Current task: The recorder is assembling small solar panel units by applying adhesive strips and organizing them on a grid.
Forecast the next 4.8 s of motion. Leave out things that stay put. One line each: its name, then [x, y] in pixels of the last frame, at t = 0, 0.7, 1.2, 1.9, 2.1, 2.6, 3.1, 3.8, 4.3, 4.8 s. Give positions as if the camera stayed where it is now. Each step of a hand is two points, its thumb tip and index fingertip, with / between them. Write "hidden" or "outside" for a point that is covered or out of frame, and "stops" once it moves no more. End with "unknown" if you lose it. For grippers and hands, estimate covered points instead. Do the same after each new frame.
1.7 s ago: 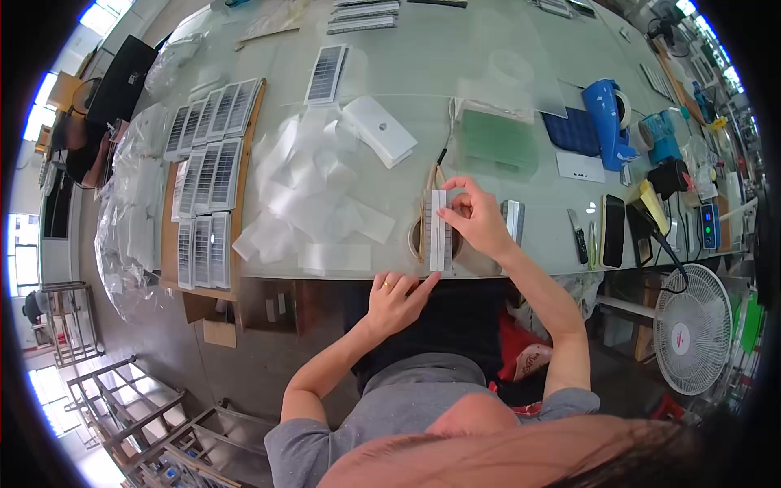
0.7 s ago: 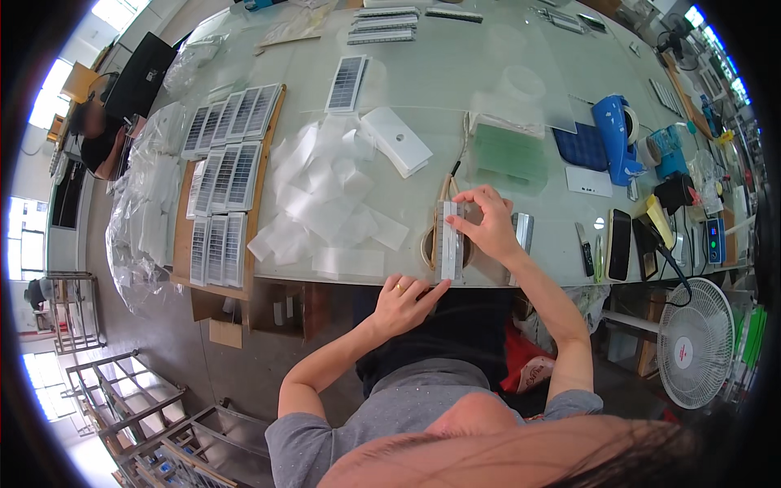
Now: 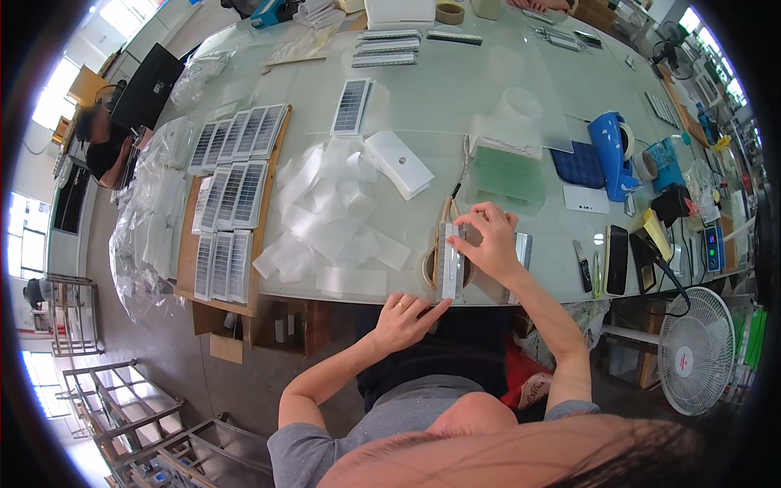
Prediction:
solar cell strip panel: [453, 261] [448, 259] hidden hidden hidden [463, 253] [445, 271] [411, 283] [352, 107] [351, 105]
white backing sheet with hole: [399, 163] [397, 166] [452, 260] [451, 260] [451, 259] hidden hidden hidden hidden hidden
left hand: [427, 314]/[450, 299] [407, 172]/[403, 168] [432, 307]/[437, 302] [432, 306]/[437, 298] [436, 303]/[441, 291] [445, 262]/[437, 250] [433, 276]/[415, 259] [401, 284]/[406, 269] [345, 108]/[334, 98] [328, 174]/[323, 168]
right hand: [452, 241]/[460, 225] [468, 228]/[479, 214] [461, 253]/[471, 254] [459, 255]/[474, 250] [456, 265]/[473, 251] [477, 242]/[495, 235] [465, 260]/[483, 239] [487, 238]/[502, 216] [500, 203]/[500, 187] [510, 194]/[525, 158]

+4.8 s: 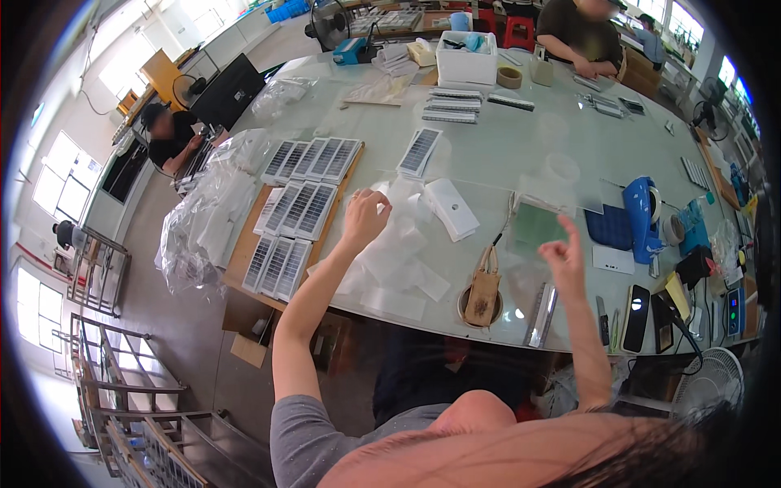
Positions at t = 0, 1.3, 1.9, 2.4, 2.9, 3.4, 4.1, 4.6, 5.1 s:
translucent adhesive film strip: hidden hidden [405, 250] [460, 255] [464, 266] [454, 343] [486, 300] stops
translucent adhesive film strip: hidden hidden hidden hidden hidden [430, 283] [411, 270] stops
left hand: [389, 209]/[385, 203] [411, 272]/[421, 252] [400, 249]/[404, 230] [440, 288]/[449, 263] [441, 299]/[453, 265] [422, 277]/[431, 271] [458, 343]/[472, 340] [463, 337]/[465, 332] [462, 342]/[466, 333]
right hand: [543, 247]/[560, 216] [435, 300]/[435, 297] [438, 283]/[430, 284] [461, 270]/[456, 262] [456, 280]/[459, 279] [462, 352]/[468, 351] [497, 295]/[503, 294] [497, 290]/[505, 289] [495, 290]/[510, 274]

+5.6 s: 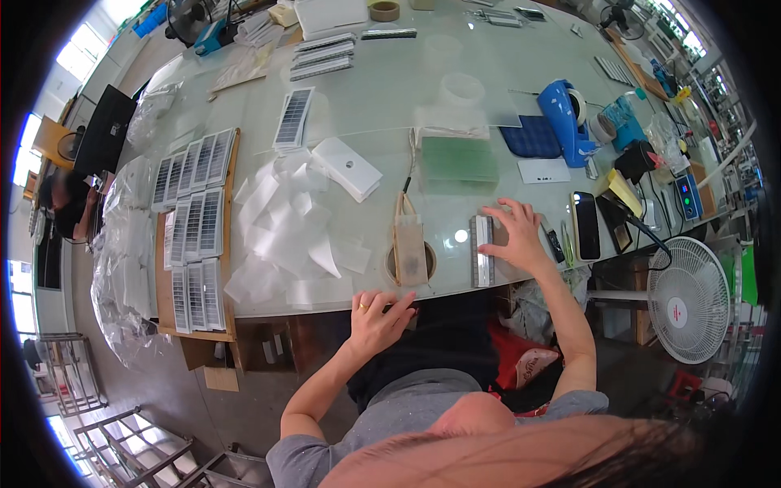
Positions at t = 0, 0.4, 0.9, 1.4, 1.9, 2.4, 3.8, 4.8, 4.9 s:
solar cell strip panel: [483, 250] [487, 250] [415, 251] [412, 253] [413, 254] [413, 254] [417, 279] hidden hidden
white backing sheet with hole: [348, 167] [348, 167] [348, 167] [348, 167] [348, 167] [348, 167] [408, 225] [412, 253] [412, 254]
left hand: [408, 310]/[414, 295] [410, 313]/[416, 296] [411, 313]/[418, 294] [411, 313]/[417, 295] [411, 315]/[416, 295] [408, 313]/[416, 295] [400, 274]/[407, 265] [403, 299]/[408, 287] [404, 297]/[409, 285]
right hand: [481, 249]/[488, 212] [488, 236]/[491, 217] [416, 229]/[419, 212] [414, 233]/[419, 215] [415, 236]/[419, 219] [410, 235]/[417, 218] [424, 208]/[418, 219] [423, 253]/[435, 240] [422, 258]/[434, 243]

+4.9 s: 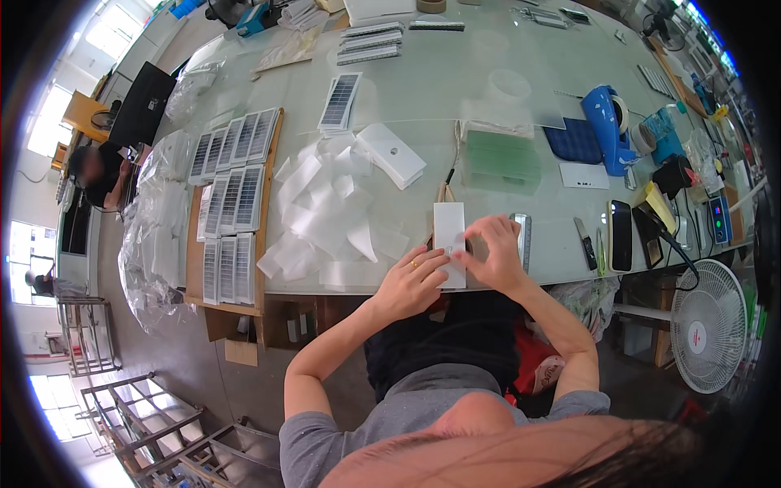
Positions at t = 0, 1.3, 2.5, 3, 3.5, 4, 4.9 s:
solar cell strip panel: hidden [441, 269] [340, 99] stops
translucent adhesive film strip: hidden hidden hidden hidden [366, 220] [429, 237] [459, 254]
left hand: [437, 288]/[443, 276] [429, 276]/[421, 259] [370, 202]/[350, 199] [370, 226]/[353, 221] [365, 231]/[363, 226] [414, 245]/[419, 226] [369, 245]/[369, 229]
right hand: [459, 250]/[473, 237] [459, 250]/[475, 222] [492, 175]/[487, 165] [510, 140]/[513, 129] [462, 219]/[467, 190] [423, 243]/[431, 236] [460, 246]/[470, 243]

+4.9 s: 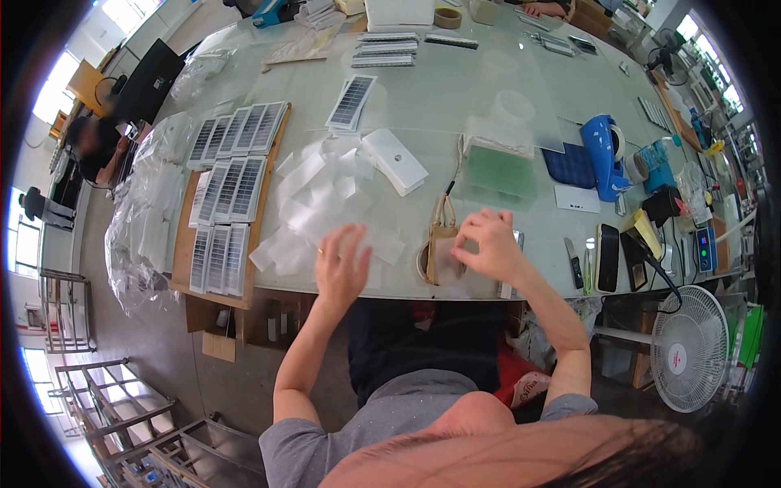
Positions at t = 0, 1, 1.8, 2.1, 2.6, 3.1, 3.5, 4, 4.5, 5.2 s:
solar cell strip panel: hidden hidden [508, 265] [510, 263] [513, 263] [448, 248] [445, 251] stops
left hand: [363, 248]/[366, 232] [429, 294]/[429, 290] [428, 309]/[435, 293] stops
right hand: [452, 256]/[462, 254] [447, 232]/[457, 222] [504, 262]/[518, 229] [513, 252]/[521, 230] [519, 247]/[523, 229] [453, 226]/[457, 211] [449, 231]/[453, 216] [448, 233]/[453, 217] [444, 236]/[453, 219] [442, 235]/[452, 219]

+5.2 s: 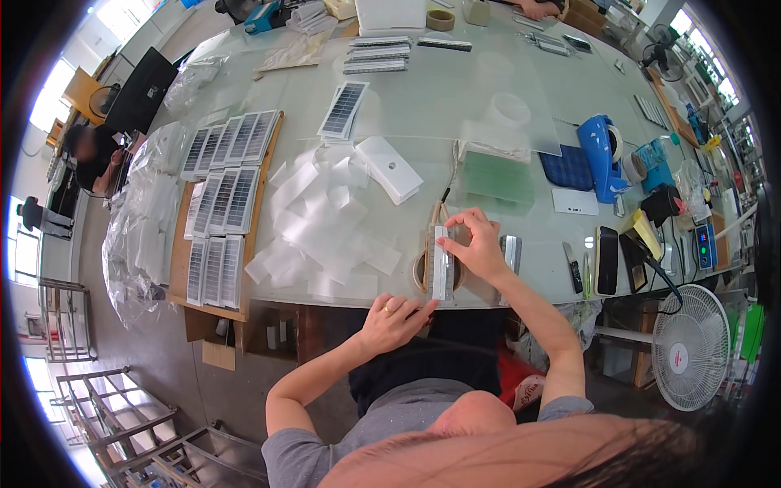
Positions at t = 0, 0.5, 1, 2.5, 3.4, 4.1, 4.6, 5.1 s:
solar cell strip panel: [443, 262] [441, 261] [441, 261] hidden [439, 274] [381, 232] [348, 105] [358, 97]
white backing sheet with hole: [389, 170] [389, 168] [423, 192] [439, 261] hidden hidden hidden hidden
left hand: [425, 318]/[436, 301] [411, 196]/[398, 177] [408, 227]/[415, 217] [428, 301]/[435, 287] [428, 277]/[409, 265] [363, 235]/[372, 213] [344, 107]/[325, 97] [366, 137]/[350, 108]
right hand: [440, 242]/[450, 226] [455, 241]/[469, 219] [466, 223]/[463, 225] [445, 297]/[453, 278] [462, 261]/[478, 252] [473, 250]/[493, 225] [484, 223]/[495, 203] [508, 181]/[509, 174]

